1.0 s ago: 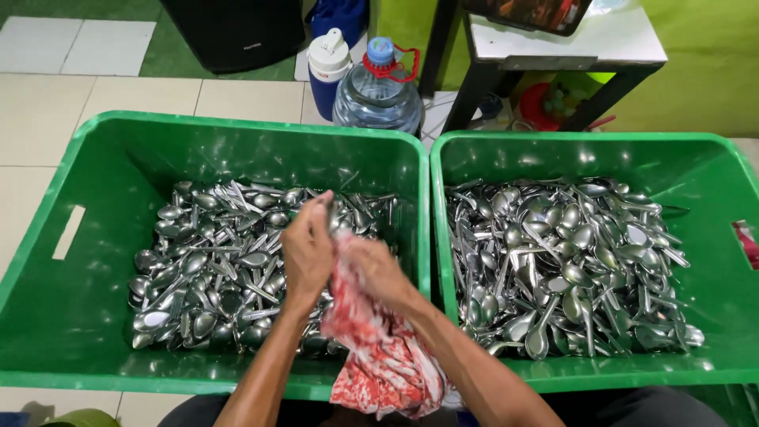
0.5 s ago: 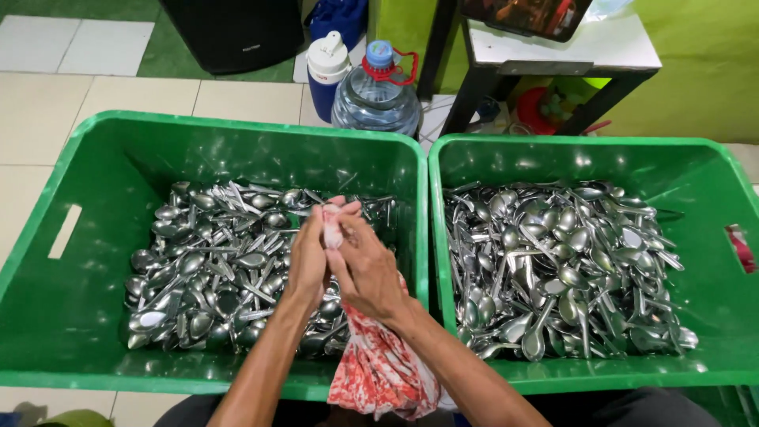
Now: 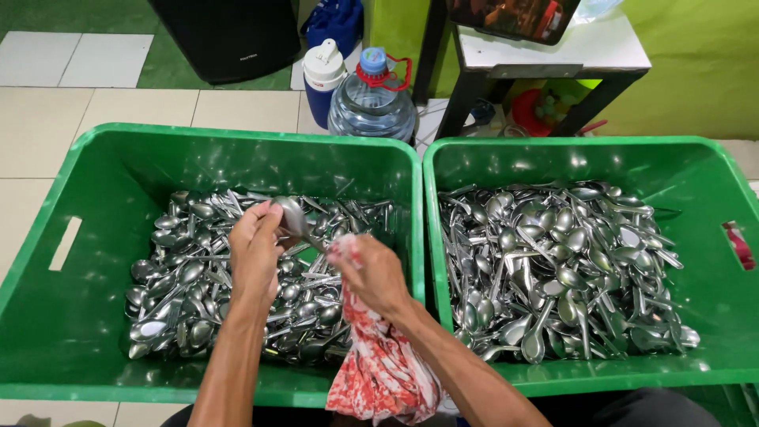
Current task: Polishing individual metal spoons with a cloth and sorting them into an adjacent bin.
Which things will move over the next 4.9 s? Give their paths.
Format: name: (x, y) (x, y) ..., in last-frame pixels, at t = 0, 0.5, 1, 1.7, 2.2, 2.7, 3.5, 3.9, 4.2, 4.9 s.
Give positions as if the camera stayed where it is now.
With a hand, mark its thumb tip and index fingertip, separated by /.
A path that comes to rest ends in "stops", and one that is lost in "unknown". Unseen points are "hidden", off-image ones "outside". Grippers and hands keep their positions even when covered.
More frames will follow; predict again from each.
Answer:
red and white patterned cloth: (379, 350) (379, 353) (377, 342) (368, 364) (373, 369) (377, 378) (368, 357) (371, 341) (369, 318) (381, 329)
metal spoon: (308, 234) (319, 232) (338, 239) hidden hidden hidden hidden hidden hidden hidden
metal spoon: hidden hidden hidden hidden hidden hidden hidden hidden (287, 196) (358, 212)
left hand: (276, 211)/(279, 207) (290, 205)/(288, 214) (338, 249)/(349, 249) (399, 202)/(401, 177) (256, 240)/(255, 239) (267, 236)/(266, 235) (262, 249)/(257, 247) (248, 250)/(241, 250) (250, 229)/(269, 227) (331, 253)/(337, 257)
right hand: (329, 262)/(344, 262) (328, 263)/(344, 261) (348, 243)/(345, 213) (337, 299)/(344, 292) (342, 302)/(347, 297) (343, 300)/(349, 297) (339, 296)/(347, 295) (344, 293)/(342, 272) (348, 243)/(349, 226) (364, 228)/(358, 222)

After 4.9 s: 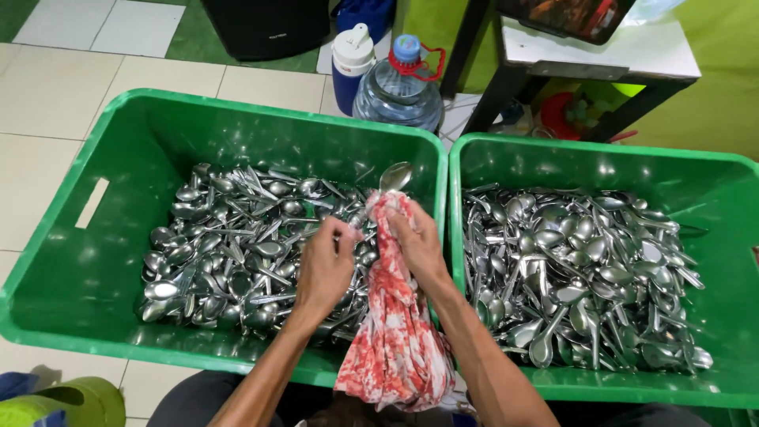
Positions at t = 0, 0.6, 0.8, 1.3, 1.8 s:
metal spoon: (378, 198) (370, 222) (374, 229) (368, 227) (378, 233)
left hand: (349, 236)/(354, 241) (350, 246)/(365, 257) (356, 248)/(369, 265) (352, 255)/(361, 271) (348, 246)/(361, 258)
right hand: (383, 215)/(378, 208) (381, 214)/(383, 209) (386, 210)/(387, 201) (403, 201)/(400, 191) (414, 207)/(410, 186)

